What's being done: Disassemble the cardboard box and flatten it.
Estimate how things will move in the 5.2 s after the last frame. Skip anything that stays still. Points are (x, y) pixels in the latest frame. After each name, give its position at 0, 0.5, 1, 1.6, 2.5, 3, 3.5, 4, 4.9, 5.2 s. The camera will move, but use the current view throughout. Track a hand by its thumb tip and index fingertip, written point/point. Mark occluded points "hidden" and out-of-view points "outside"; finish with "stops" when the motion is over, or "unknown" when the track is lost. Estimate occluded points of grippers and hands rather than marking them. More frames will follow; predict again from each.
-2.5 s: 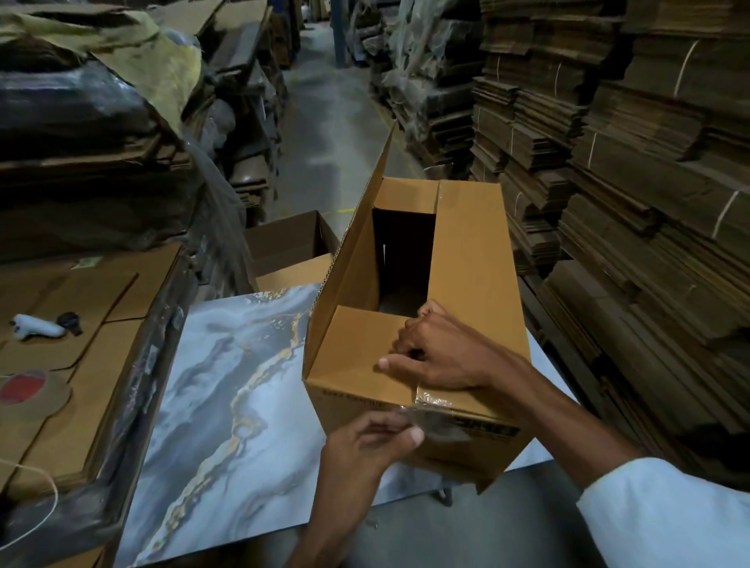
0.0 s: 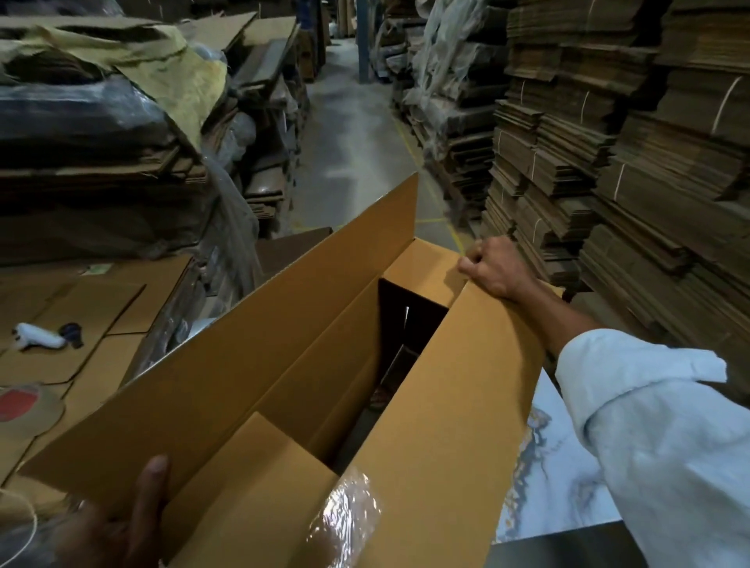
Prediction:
Crompton cardboard box: hidden hidden (365, 411) (412, 410) (441, 396) (471, 377) (488, 364) (414, 339) (446, 361) (448, 359)

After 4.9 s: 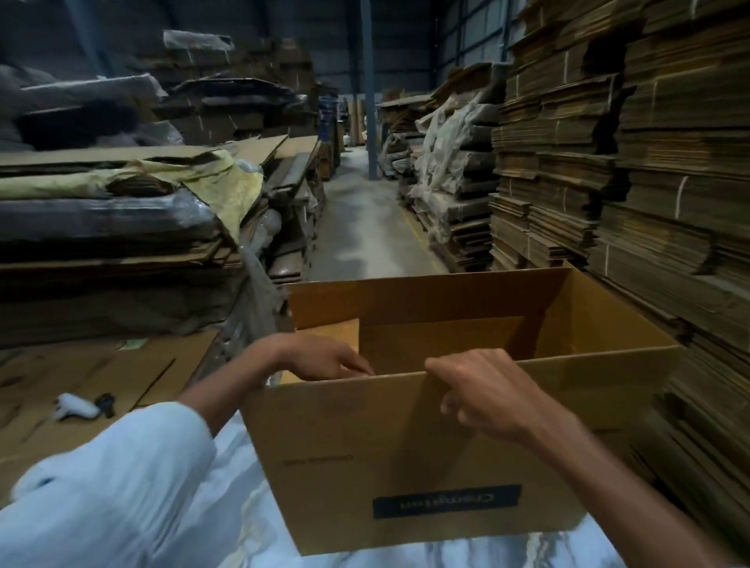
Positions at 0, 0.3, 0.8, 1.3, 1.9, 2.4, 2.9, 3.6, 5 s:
Crompton cardboard box: (451, 410) (454, 408) (436, 395) (395, 408) (392, 397) (400, 426) (395, 448) outside hidden
left hand: (368, 376)/(374, 384) (344, 378)/(338, 379) (278, 383)/(304, 353) (326, 404)/(340, 391) (313, 435)/(311, 430) (309, 460)/(300, 448) (303, 525)/(296, 510) unknown
right hand: (436, 393)/(421, 380) (441, 390)/(426, 375) (442, 382)/(425, 359) (415, 352)/(409, 311) (370, 385)/(398, 372) (357, 526)/(352, 550) (437, 508)/(438, 486) outside unknown

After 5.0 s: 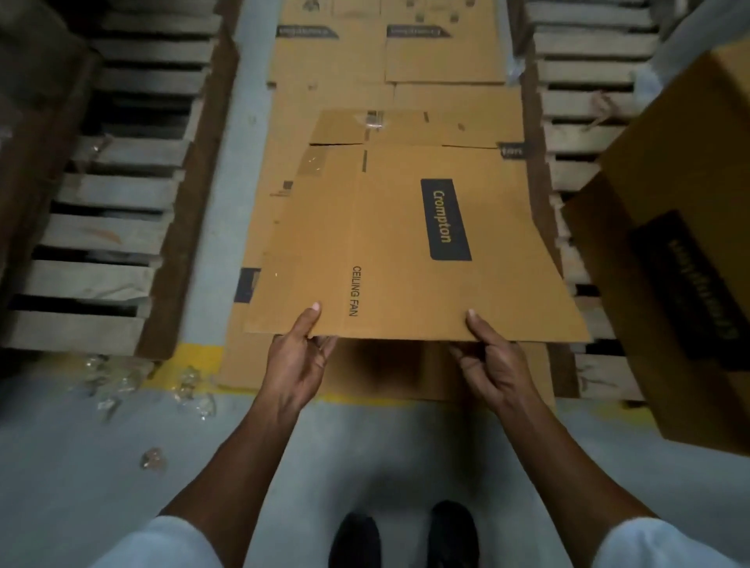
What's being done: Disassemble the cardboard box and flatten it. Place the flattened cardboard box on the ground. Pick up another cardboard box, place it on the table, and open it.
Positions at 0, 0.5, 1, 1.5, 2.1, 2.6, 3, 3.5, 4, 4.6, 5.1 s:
Crompton cardboard box: (412, 228) (399, 270) (440, 230) (440, 230) (440, 230) (440, 230) (440, 230) hidden hidden hidden hidden
left hand: (322, 313)/(318, 308) (330, 366)/(328, 369) (445, 313)/(448, 315) unknown
right hand: (463, 318)/(472, 307) (421, 381)/(420, 385) (543, 306)/(533, 297) unknown

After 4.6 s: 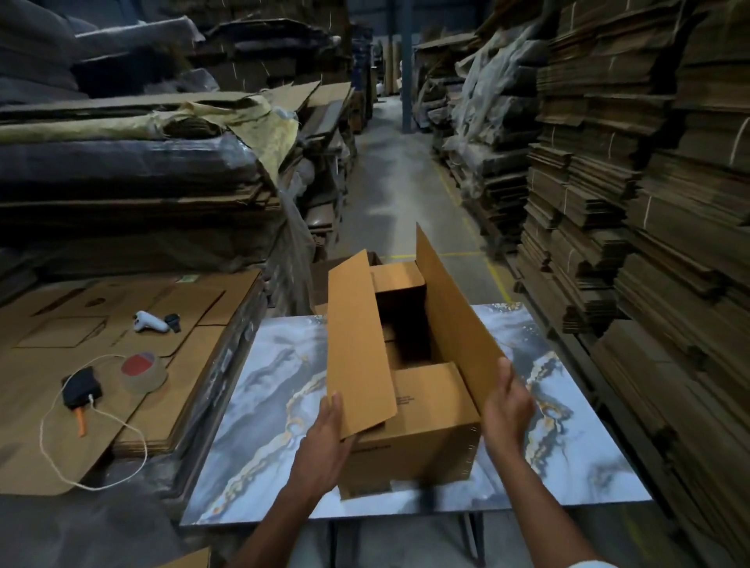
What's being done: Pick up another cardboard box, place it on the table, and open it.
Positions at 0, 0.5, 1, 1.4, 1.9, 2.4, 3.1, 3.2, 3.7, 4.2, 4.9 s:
Crompton cardboard box: (404, 375) (403, 376) (403, 370) (421, 360) (406, 374) (435, 369) (434, 370) (433, 370) (422, 373) stops
left hand: (355, 430)/(333, 388) (361, 430)/(337, 391) (346, 411)/(363, 413) (359, 426)/(356, 380) (328, 358)/(326, 316) (398, 360)/(375, 372) (344, 354)/(324, 352) (319, 355)/(307, 353) (290, 355)/(309, 336) (287, 355)/(305, 340) (297, 347)/(306, 328)
right hand: (510, 362)/(487, 373) (378, 391)/(395, 388) (314, 419)/(332, 361) (396, 408)/(380, 372) (551, 419)/(549, 407) (394, 375)/(387, 353) (392, 377)/(384, 368) (389, 377)/(380, 364) (419, 345)/(438, 359) (502, 352)/(510, 346) (534, 317)/(537, 301)

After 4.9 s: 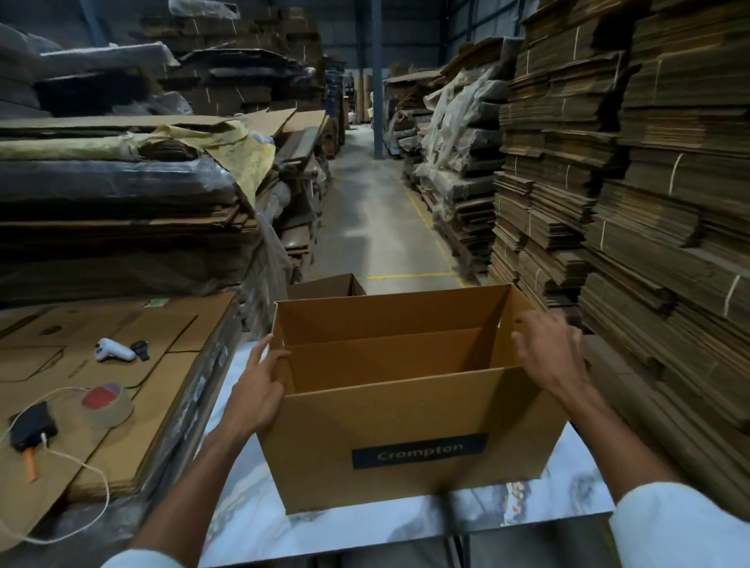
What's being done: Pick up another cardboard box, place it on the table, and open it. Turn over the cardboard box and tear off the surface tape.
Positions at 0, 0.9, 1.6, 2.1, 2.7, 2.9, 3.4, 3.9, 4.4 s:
Crompton cardboard box: (410, 396) (393, 363) (385, 406) (381, 393) (391, 380) stops
clear tape strip: hidden hidden (271, 505) (247, 422) (259, 353) (251, 349) (259, 330) (267, 335) (275, 340)
left hand: (283, 372)/(292, 352) (252, 404)/(254, 386) (202, 448)/(231, 449) (187, 405)/(218, 406) (244, 350)/(231, 347) (241, 363)/(222, 344) (254, 354)/(237, 322) (273, 331)/(283, 323) (279, 325)/(283, 327)
right hand: (515, 335)/(516, 320) (534, 390)/(530, 349) (558, 415)/(530, 426) (527, 404)/(522, 382) (514, 346)/(516, 331) (505, 342)/(515, 325) (330, 351)/(333, 331) stops

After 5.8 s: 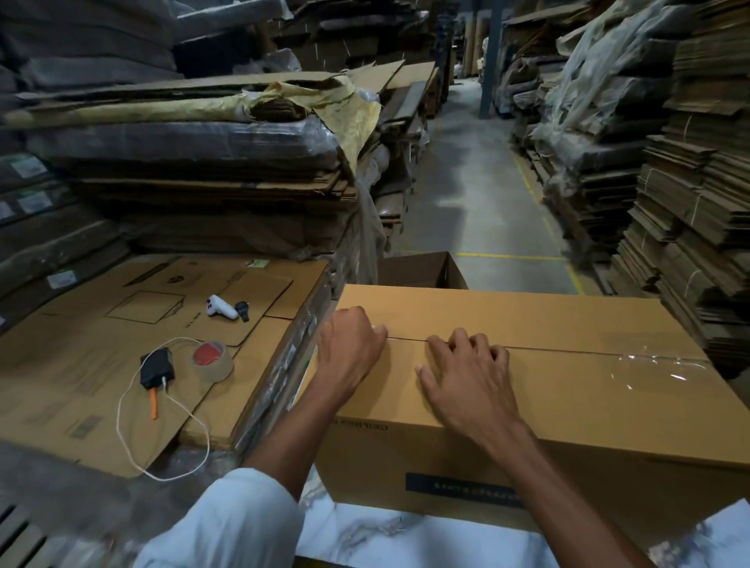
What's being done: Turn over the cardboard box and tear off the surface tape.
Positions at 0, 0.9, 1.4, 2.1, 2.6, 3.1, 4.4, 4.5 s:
clear tape strip: hidden (318, 325) (311, 327) (302, 342) (291, 326) hidden hidden hidden
left hand: (384, 322)/(366, 338) (296, 307)/(299, 318) (307, 290)/(309, 323) (288, 337)/(291, 329) (282, 334)/(286, 321) (346, 293)/(349, 281) (489, 366)/(474, 338) (489, 364)/(475, 336)
right hand: (418, 364)/(431, 343) (421, 360)/(424, 326) (420, 360)/(423, 326) (422, 360)/(424, 328) (422, 359)/(424, 328) (419, 357)/(422, 330) (625, 353)/(645, 362) (642, 352)/(648, 362)

